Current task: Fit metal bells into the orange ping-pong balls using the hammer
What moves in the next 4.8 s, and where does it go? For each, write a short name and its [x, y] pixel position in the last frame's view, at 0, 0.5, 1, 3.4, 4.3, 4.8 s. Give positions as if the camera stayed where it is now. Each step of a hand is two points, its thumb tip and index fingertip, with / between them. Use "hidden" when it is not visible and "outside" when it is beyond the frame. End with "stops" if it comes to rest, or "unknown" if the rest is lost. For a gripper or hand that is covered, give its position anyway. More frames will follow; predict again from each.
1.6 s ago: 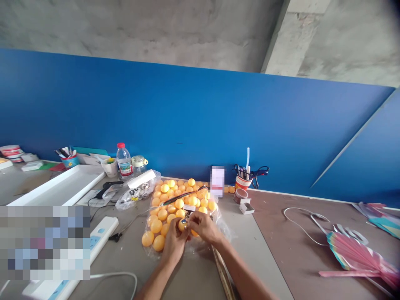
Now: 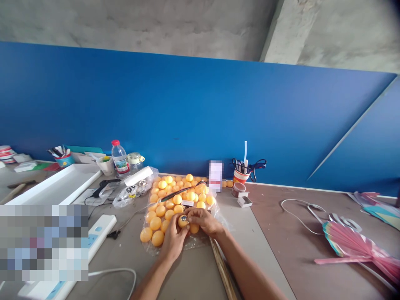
wooden-handled hammer: [219, 258] [219, 258] [219, 258] [219, 258] [241, 247] [217, 260]
right hand: [187, 220]/[189, 223] [185, 221]/[189, 224] [185, 222]/[190, 224] [210, 254]/[204, 247] [215, 224]/[216, 226] [195, 228]/[197, 228]

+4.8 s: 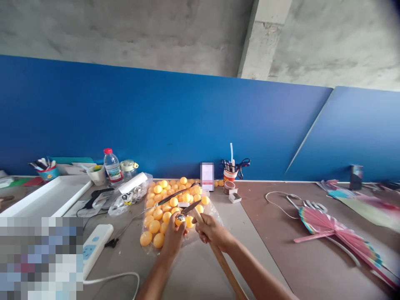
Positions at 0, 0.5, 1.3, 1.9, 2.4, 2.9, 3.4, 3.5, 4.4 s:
left hand: [186, 220]/[181, 212] [188, 220]/[183, 215] [187, 223]/[184, 215] [188, 225]/[186, 217] [191, 223]/[187, 219] [189, 224]/[186, 224] stops
right hand: [193, 224]/[196, 225] [196, 229]/[195, 229] [196, 231]/[196, 230] [196, 228]/[198, 228] [195, 234]/[197, 234] [196, 230]/[198, 229] [195, 239]/[195, 235] [194, 239]/[194, 235] [199, 228]/[198, 228]

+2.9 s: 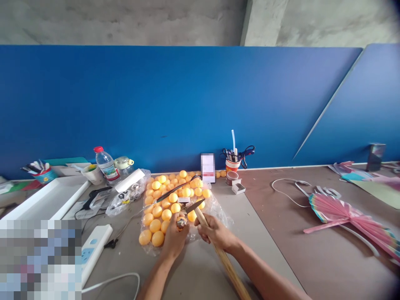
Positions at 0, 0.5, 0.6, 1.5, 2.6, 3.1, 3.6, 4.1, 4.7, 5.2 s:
wooden-handled hammer: [217, 247] [215, 254] [216, 254] [222, 249] [220, 243] [216, 239] [216, 239] [215, 239] [219, 245] [219, 249]
right hand: [196, 229]/[198, 227] [195, 237]/[195, 233] [194, 238]/[194, 233] [198, 227]/[198, 225] [207, 210]/[208, 210] [207, 210]/[206, 210] [207, 211]/[207, 210] [206, 211]/[207, 211] [208, 213]/[205, 205] [201, 217]/[198, 217]

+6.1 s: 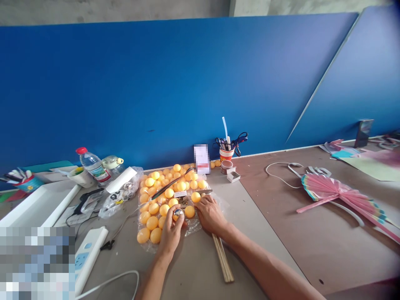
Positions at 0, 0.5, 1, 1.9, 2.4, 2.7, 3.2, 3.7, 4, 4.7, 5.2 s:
right hand: [199, 210]/[195, 210] [199, 210]/[196, 211] [200, 211]/[197, 212] [200, 214]/[200, 217] [200, 214]/[201, 221] [199, 216]/[200, 221] [199, 220]/[200, 226] [201, 229]/[199, 228] [202, 227]/[201, 229] [202, 224]/[197, 226] [202, 213]/[198, 214]

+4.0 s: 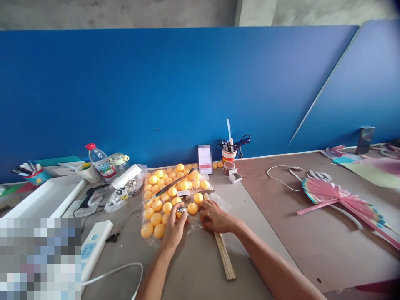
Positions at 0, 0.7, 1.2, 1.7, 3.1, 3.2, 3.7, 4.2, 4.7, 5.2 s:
right hand: [204, 224]/[203, 226] [204, 222]/[199, 223] [204, 211]/[201, 212] [207, 203]/[204, 203] [190, 200]/[188, 201] [190, 201]/[188, 201] [195, 201]/[190, 201] [190, 208]/[187, 211] stops

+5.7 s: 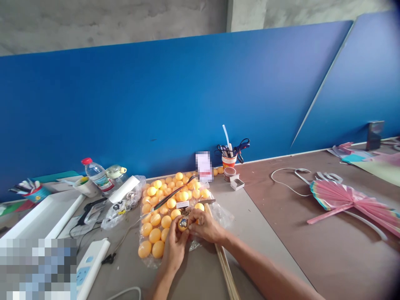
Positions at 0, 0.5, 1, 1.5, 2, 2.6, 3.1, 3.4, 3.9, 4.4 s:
right hand: [192, 227]/[190, 228] [193, 228]/[192, 228] [193, 228]/[193, 229] [193, 229]/[194, 229] [194, 229]/[193, 229] [194, 228]/[193, 226] [192, 220]/[194, 222] [198, 210]/[201, 215] [197, 221]/[193, 219] [195, 222]/[192, 219]

